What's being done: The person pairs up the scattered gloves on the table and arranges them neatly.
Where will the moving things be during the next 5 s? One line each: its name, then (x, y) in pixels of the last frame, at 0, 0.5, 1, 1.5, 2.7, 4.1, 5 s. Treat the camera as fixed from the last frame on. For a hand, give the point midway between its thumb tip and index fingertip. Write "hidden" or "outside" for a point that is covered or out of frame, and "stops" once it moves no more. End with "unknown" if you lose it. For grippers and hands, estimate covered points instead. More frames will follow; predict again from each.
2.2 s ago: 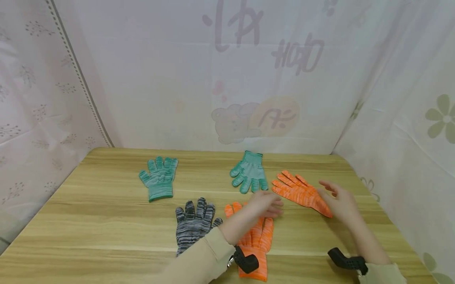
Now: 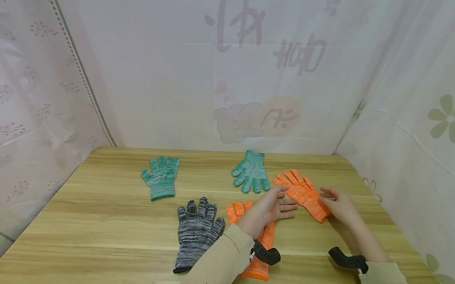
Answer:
orange knit glove: (304, 195) (305, 197) (302, 200) (302, 202) (300, 203) (290, 206) (280, 208)
left hand: (292, 191) (293, 192) (298, 195) (297, 194) (292, 189) (281, 190) (273, 193)
right hand: (326, 192) (324, 194) (320, 196) (319, 198) (315, 193) (305, 195) (298, 199)

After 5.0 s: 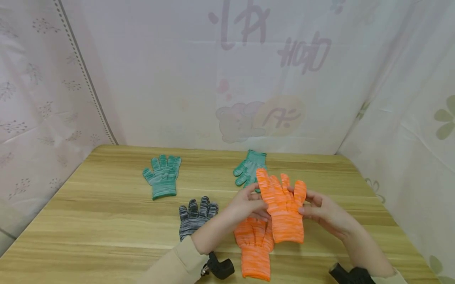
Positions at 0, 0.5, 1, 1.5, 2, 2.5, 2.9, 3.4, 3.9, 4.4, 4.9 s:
orange knit glove: (283, 208) (278, 211) (271, 215) (263, 222) (259, 230) (258, 234) (257, 235) (256, 236) stops
left hand: (275, 193) (269, 194) (264, 201) (256, 208) (253, 215) (251, 218) (251, 220) (250, 222) (247, 220) stops
right hand: (301, 199) (297, 201) (292, 205) (283, 212) (277, 219) (277, 223) (276, 224) (274, 226) (275, 225) (278, 220) (280, 218)

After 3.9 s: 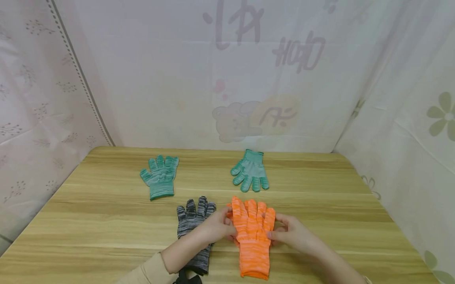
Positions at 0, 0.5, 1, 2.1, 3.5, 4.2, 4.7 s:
left hand: (245, 219) (244, 216) (243, 216) (243, 212) (248, 221) (262, 253) (264, 268)
right hand: (272, 223) (276, 219) (277, 216) (278, 219) (271, 218) (267, 200) (263, 203)

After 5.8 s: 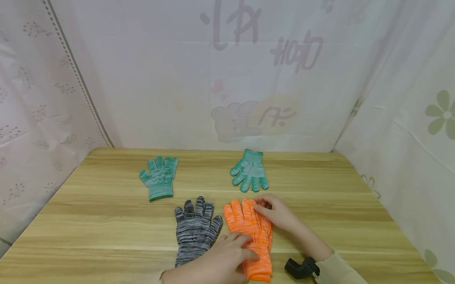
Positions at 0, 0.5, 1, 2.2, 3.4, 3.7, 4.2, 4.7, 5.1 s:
left hand: (263, 270) (263, 270) (259, 274) (263, 277) (259, 257) (256, 239) (249, 204) (242, 178) (239, 167)
right hand: (260, 204) (265, 205) (268, 206) (268, 204) (271, 196) (276, 188) (281, 176) (282, 166) (282, 161)

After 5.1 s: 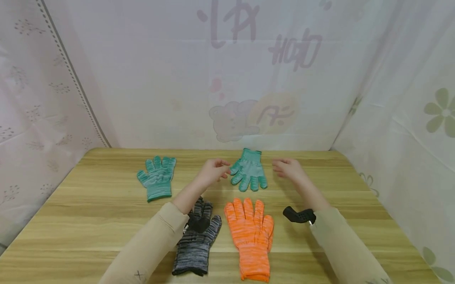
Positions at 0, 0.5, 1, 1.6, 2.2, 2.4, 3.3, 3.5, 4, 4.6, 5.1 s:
left hand: (238, 167) (236, 161) (234, 158) (236, 157) (239, 157) (241, 157) (242, 157) (242, 157) (242, 154) stops

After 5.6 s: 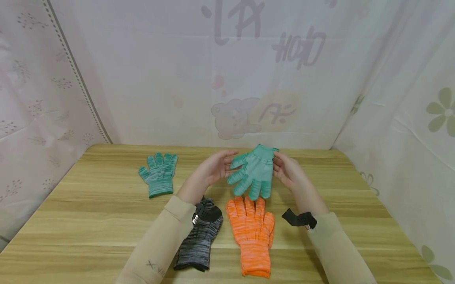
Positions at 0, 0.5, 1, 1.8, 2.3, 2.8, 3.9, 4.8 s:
green knit glove: (258, 169) (261, 173) (263, 179) (269, 181) (274, 184) (282, 188) (288, 204) (291, 212)
left hand: (244, 152) (247, 158) (251, 166) (254, 177) (255, 176) (261, 170) (273, 176) (277, 181)
right hand: (280, 153) (280, 159) (281, 161) (292, 166) (299, 172) (306, 178) (318, 199) unknown

